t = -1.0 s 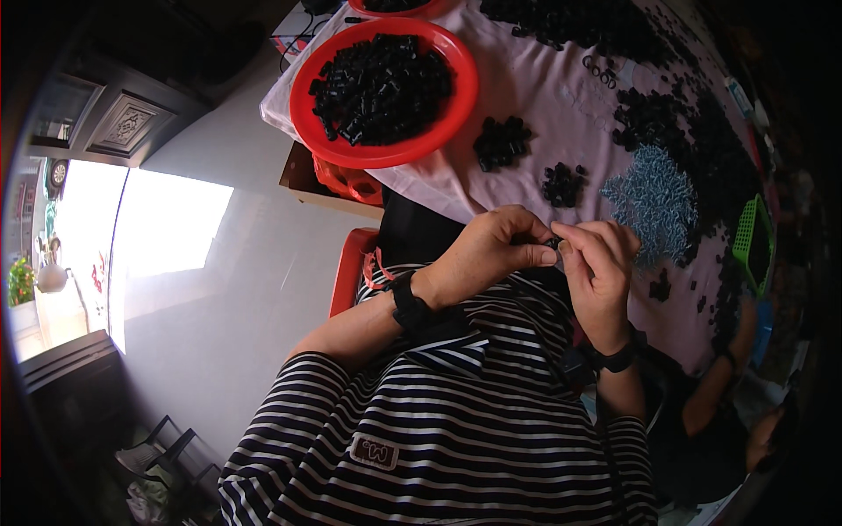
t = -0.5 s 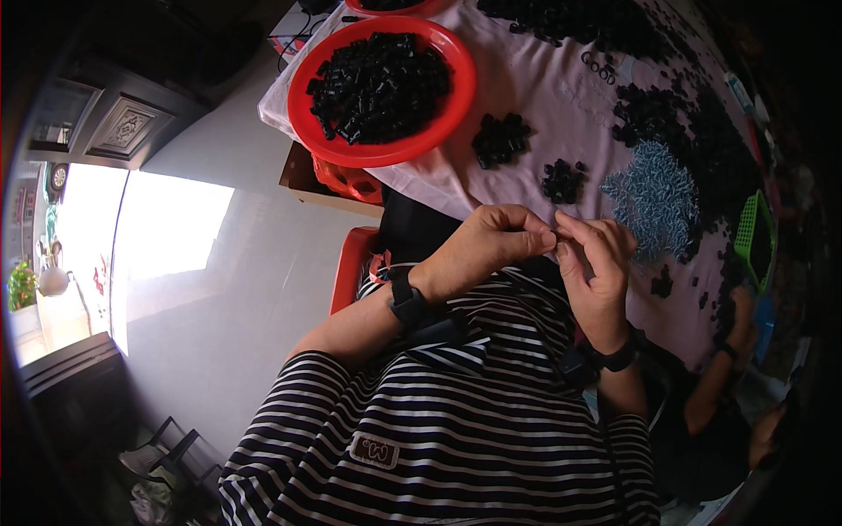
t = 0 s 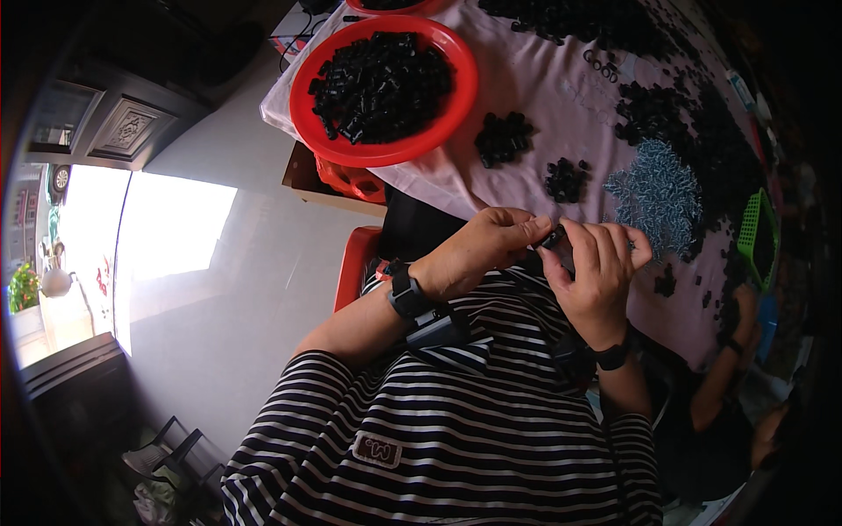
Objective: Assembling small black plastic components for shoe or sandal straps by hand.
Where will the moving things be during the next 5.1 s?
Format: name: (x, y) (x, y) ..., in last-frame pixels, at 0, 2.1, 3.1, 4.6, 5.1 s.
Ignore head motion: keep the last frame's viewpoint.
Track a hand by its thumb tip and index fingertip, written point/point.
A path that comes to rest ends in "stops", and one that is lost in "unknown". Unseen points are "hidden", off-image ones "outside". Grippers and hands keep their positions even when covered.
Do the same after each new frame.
small black plastic barrel: (551, 238) (530, 198) hidden hidden hidden
left hand: (549, 224)/(550, 242) (520, 177)/(545, 203) (526, 141)/(525, 126) (556, 236)/(565, 236) (556, 235)/(561, 238)
right hand: (550, 247)/(567, 221) (625, 199)/(626, 187) (618, 202)/(619, 194) (577, 236)/(581, 228) (565, 242)/(565, 223)

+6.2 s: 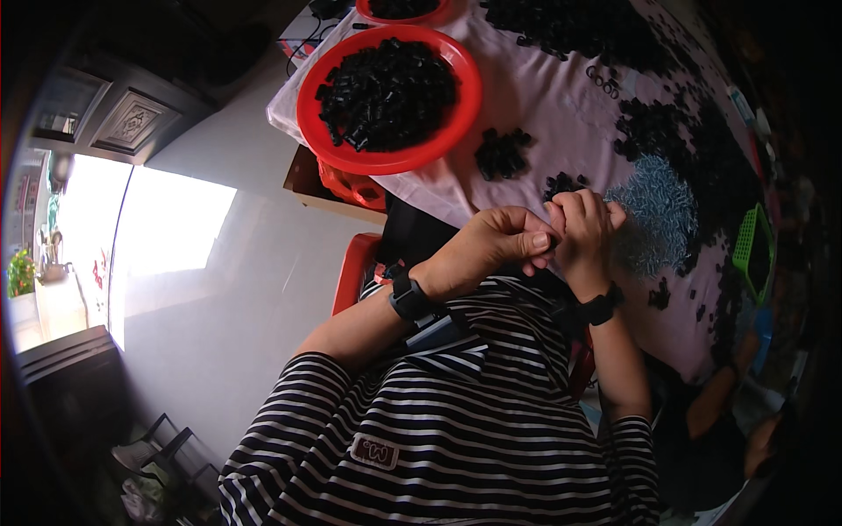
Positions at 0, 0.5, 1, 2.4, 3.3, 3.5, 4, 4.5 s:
small black plastic barrel: (553, 241) (554, 245) (553, 241) (560, 253) (551, 274) (549, 279) (553, 289) (551, 257)
left hand: (544, 236)/(552, 240) (546, 242)/(558, 244) (545, 237)/(555, 243) (552, 246)/(554, 254) (552, 268)/(540, 287) (552, 269)/(543, 288) (552, 280)/(547, 293) (555, 255)/(557, 256)
right hand: (553, 205)/(558, 202) (556, 202)/(561, 198) (583, 211)/(584, 207) (549, 263)/(564, 240) (543, 283)/(558, 273) (543, 288)/(560, 271) (540, 294)/(559, 277) (611, 247)/(615, 223)

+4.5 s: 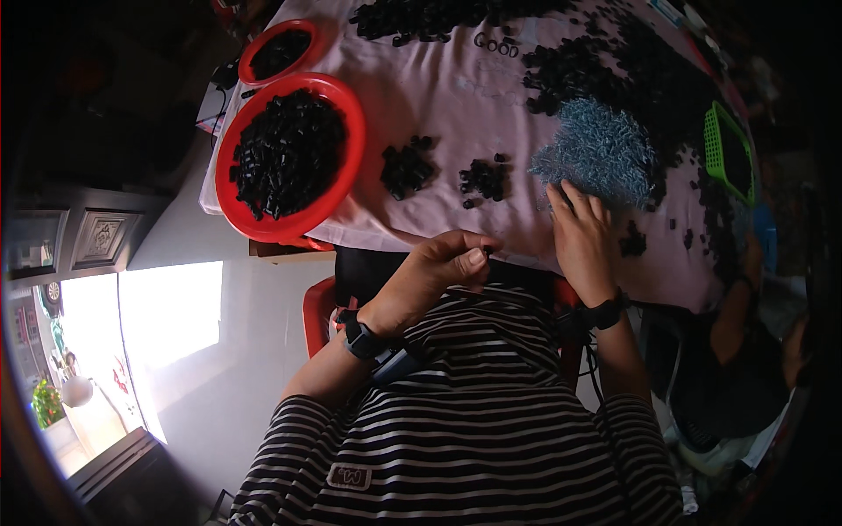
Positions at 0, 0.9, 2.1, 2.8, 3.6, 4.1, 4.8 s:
small black plastic barrel: (485, 254) (486, 251) (435, 235) hidden hidden hidden hidden
left hand: (485, 253)/(495, 249) (473, 237)/(498, 248) (437, 207)/(454, 215) (428, 154)/(415, 146) (474, 248)/(488, 237) (479, 254)/(483, 242) (479, 255)/(487, 247)
right hand: (561, 213)/(556, 186) (569, 183)/(561, 166) (524, 159)/(519, 150) (548, 183)/(547, 174) (513, 203)/(510, 192) (494, 240)/(484, 232) (485, 204)/(484, 197)

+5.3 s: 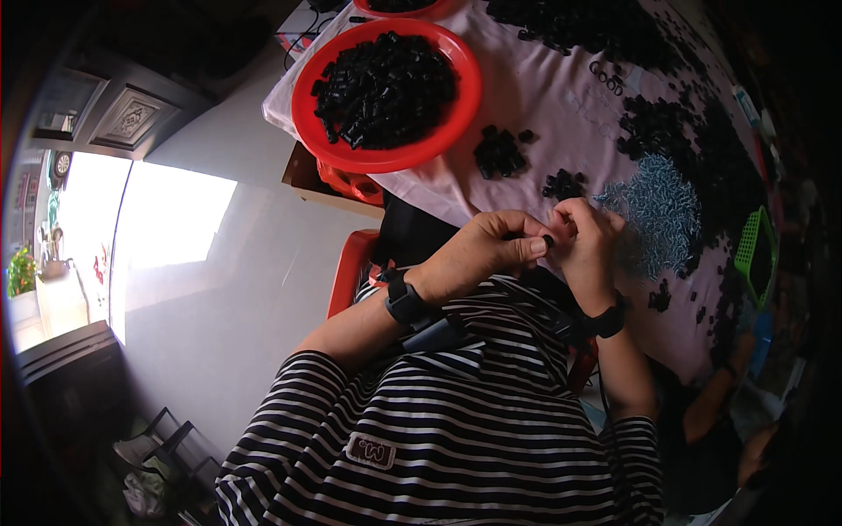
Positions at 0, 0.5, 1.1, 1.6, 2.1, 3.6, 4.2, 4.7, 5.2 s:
left hand: (543, 246)/(548, 245) (548, 250)/(553, 245) (547, 255)/(546, 247) (541, 241)/(546, 248) (545, 244)/(547, 252) (546, 265)/(535, 280) (538, 237)/(552, 238) (528, 220)/(543, 249) (536, 227)/(548, 259)
right hand: (554, 215)/(559, 215) (574, 238)/(569, 223) (561, 246)/(556, 229) (546, 263)/(552, 228) (543, 265)/(554, 236) (540, 275)/(555, 284) (608, 241)/(610, 232) stops

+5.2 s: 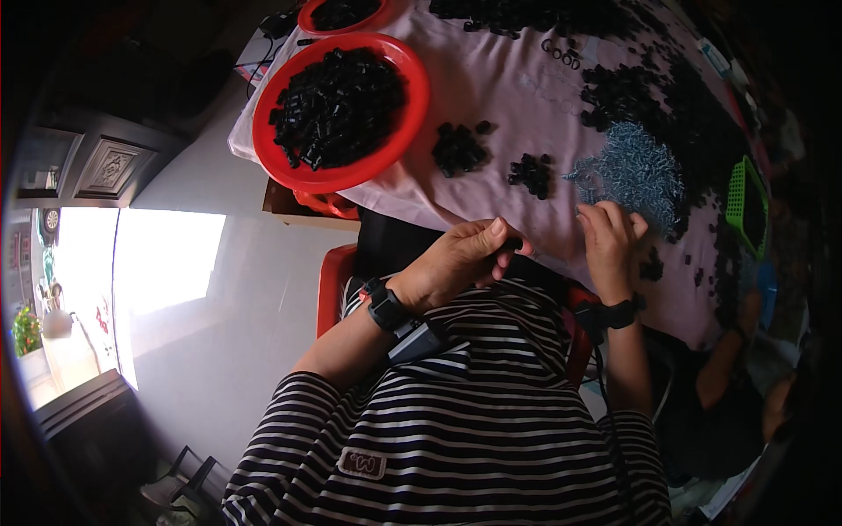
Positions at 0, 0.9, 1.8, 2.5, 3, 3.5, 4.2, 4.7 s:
small bluish metal spring: hidden hidden hidden hidden (550, 221) (549, 223) (534, 234) (534, 232)
left hand: (502, 218)/(524, 248) (504, 219)/(525, 250) (382, 113)/(377, 78) (496, 140)/(493, 136) (526, 232)/(535, 231) (522, 241)/(534, 230) (524, 246)/(525, 230) (528, 247)/(530, 233)
right hand: (583, 218)/(583, 208) (590, 206)/(579, 196) (577, 217)/(579, 212) (577, 216)/(579, 205) (562, 224)/(561, 210) (558, 228)/(559, 219) (547, 236)/(543, 226) (544, 236)/(544, 226)

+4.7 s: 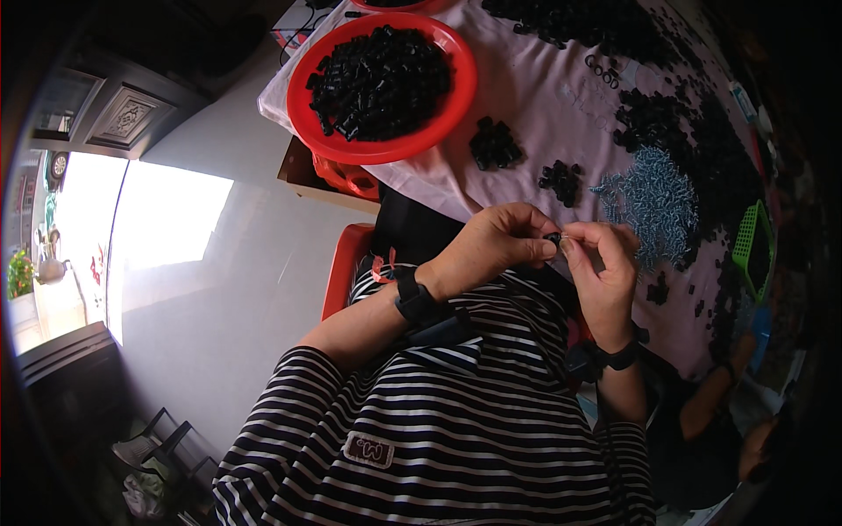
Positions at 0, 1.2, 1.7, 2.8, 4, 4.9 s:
small black plastic barrel: (553, 239) (553, 248) (555, 258) (559, 253) (556, 244) (555, 278)
small black plastic plunger: hidden hidden hidden (594, 212) (564, 240) hidden
left hand: (552, 250)/(554, 237) (552, 257)/(552, 248) (554, 270)/(555, 259) (556, 264)/(560, 256) (551, 256)/(549, 243) (555, 262)/(549, 269)
right hand: (569, 242)/(571, 232) (590, 194)/(573, 164) (583, 217)/(567, 188) (594, 215)/(593, 205) (565, 255)/(566, 227) (547, 273)/(563, 259)

